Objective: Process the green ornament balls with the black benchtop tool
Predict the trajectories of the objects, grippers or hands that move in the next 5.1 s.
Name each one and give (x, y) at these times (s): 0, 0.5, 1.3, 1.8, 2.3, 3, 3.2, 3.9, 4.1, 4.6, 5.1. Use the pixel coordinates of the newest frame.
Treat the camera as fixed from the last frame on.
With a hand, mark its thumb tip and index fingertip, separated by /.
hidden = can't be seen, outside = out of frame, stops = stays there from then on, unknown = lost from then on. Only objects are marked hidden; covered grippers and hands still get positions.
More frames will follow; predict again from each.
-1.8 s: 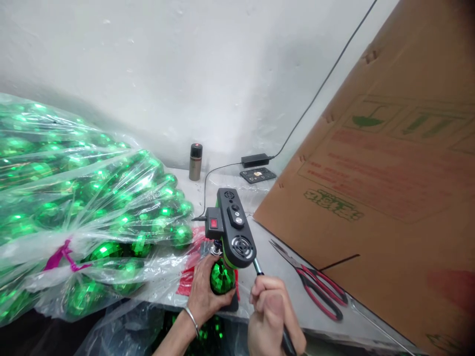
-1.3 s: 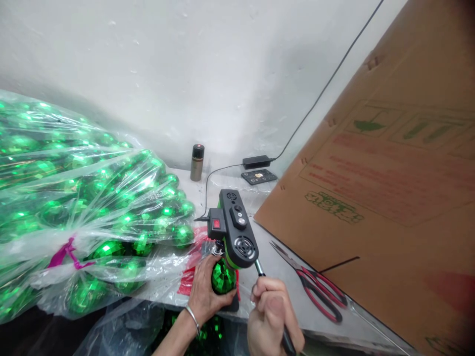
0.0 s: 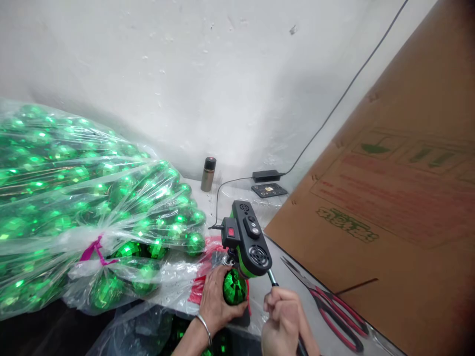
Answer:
green faceted ornament ball: (194, 244) (194, 244) (194, 244) (202, 240) (212, 279) (224, 285) (210, 274) (228, 284) (231, 286) stops
drill press lever with black grip: (286, 312) (276, 320) (289, 313) (287, 315) (299, 310) (297, 313) (296, 313) (299, 314) (299, 314) (299, 314) (295, 317)
left hand: (239, 302)/(231, 269) (238, 299)/(231, 268) (190, 272)/(196, 259) (204, 246)/(201, 228) (209, 275)/(204, 264) (227, 292)/(215, 266) (207, 268)/(206, 261) (229, 293)/(215, 266) (231, 296)/(218, 267) (235, 299)/(226, 268) (238, 302)/(227, 268)
right hand: (285, 298)/(270, 322) (280, 310)/(260, 325) (288, 294)/(272, 317) (285, 295)/(265, 309) (292, 278)/(278, 307) (288, 287)/(279, 316) (289, 286)/(279, 316) (291, 288)/(277, 314) (292, 288)/(278, 315) (292, 288)/(276, 310) (288, 295)/(270, 315)

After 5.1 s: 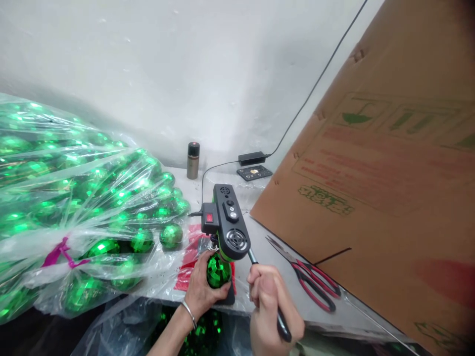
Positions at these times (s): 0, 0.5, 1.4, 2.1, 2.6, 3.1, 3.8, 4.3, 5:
green faceted ornament ball: (171, 236) (171, 236) (171, 236) (171, 236) (171, 236) (171, 236) (181, 245) (195, 257) (214, 274)
drill press lever with black grip: (269, 297) (266, 296) (265, 295) (256, 300) (271, 289) (264, 296) (263, 294) (272, 291) (270, 293)
left hand: (224, 283)/(213, 253) (224, 283)/(214, 253) (224, 283)/(214, 253) (225, 282)/(214, 253) (225, 283)/(213, 253) (172, 268)/(176, 251) (181, 236)/(177, 229) unknown
right hand: (263, 276)/(246, 297) (262, 282)/(246, 304) (262, 282)/(246, 304) (261, 288)/(240, 307) (265, 271)/(250, 296) (262, 277)/(248, 298) (264, 276)/(247, 300) (265, 265)/(252, 290) (263, 271)/(250, 292)

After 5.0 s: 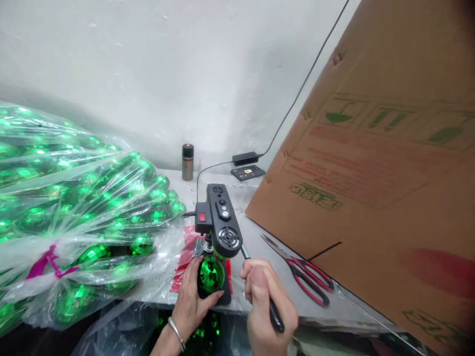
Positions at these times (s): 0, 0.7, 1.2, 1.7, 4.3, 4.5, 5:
green faceted ornament ball: (142, 245) (142, 245) (142, 245) (142, 245) hidden (162, 239) (186, 269)
left hand: (214, 287)/(201, 259) (221, 282)/(207, 254) (220, 282)/(207, 254) (220, 283)/(207, 254) (150, 247)/(161, 229) (167, 244)/(164, 226) (186, 281)/(192, 264)
right hand: (255, 268)/(243, 289) (255, 272)/(242, 290) (254, 280)/(240, 301) (254, 280)/(239, 302) (250, 273)/(242, 300) stops

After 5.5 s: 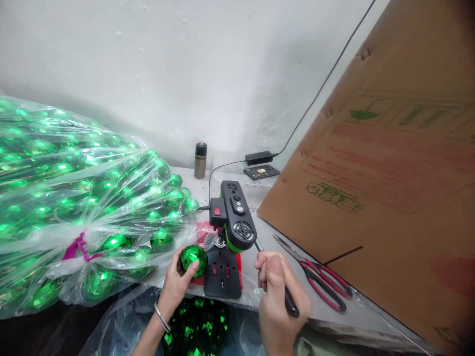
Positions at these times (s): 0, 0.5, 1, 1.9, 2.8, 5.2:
green faceted ornament ball: (193, 262) (213, 259) (226, 272) (225, 263) (225, 263) (208, 314)
left hand: (196, 258)/(189, 248) (218, 265)/(203, 243) (229, 290)/(218, 255) (230, 280)/(218, 249) (230, 279)/(218, 250) (199, 303)/(203, 294)
right hand: (269, 257)/(258, 284) (272, 254)/(257, 278) (270, 256)/(257, 277) (268, 266)/(257, 287) (269, 273)/(252, 293) (268, 263)/(255, 287)

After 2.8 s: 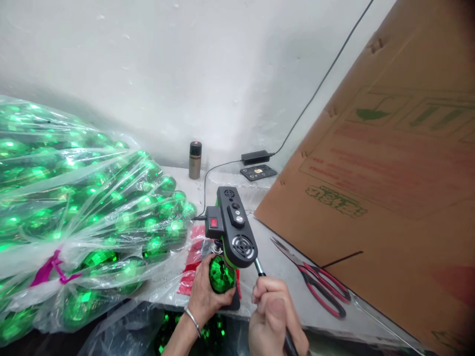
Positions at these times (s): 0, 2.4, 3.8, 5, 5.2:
green faceted ornament ball: (222, 275) (207, 325) hidden hidden hidden
green faceted ornament ball: (154, 247) (154, 247) (169, 246) (211, 275) (208, 269)
left hand: (227, 286)/(214, 255) (195, 315)/(199, 305) (169, 243)/(162, 229) (214, 281)/(201, 256) (213, 274)/(201, 251)
right hand: (272, 294)/(253, 315) (270, 283)/(255, 308) (269, 286)/(256, 314) stops

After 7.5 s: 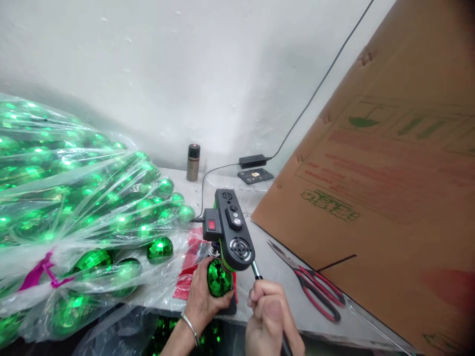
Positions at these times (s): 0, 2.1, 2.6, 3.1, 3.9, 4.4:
green faceted ornament ball: (220, 278) (199, 330) hidden hidden hidden hidden
green faceted ornament ball: (160, 250) (160, 250) (182, 247) (181, 251) (211, 275) (216, 276)
drill press lever with black grip: (270, 310) (269, 303) (267, 306) (275, 308) (280, 305) (282, 304)
left hand: (226, 289)/(211, 259) (182, 313)/(182, 287) (187, 254)/(191, 241) (184, 247)/(179, 238) (216, 287)/(201, 256) (219, 291)/(208, 259)
right hand: (268, 296)/(252, 322) (265, 288)/(253, 317) (262, 291)/(250, 316) (274, 287)/(255, 312) (273, 279)/(257, 304) (274, 272)/(260, 304)

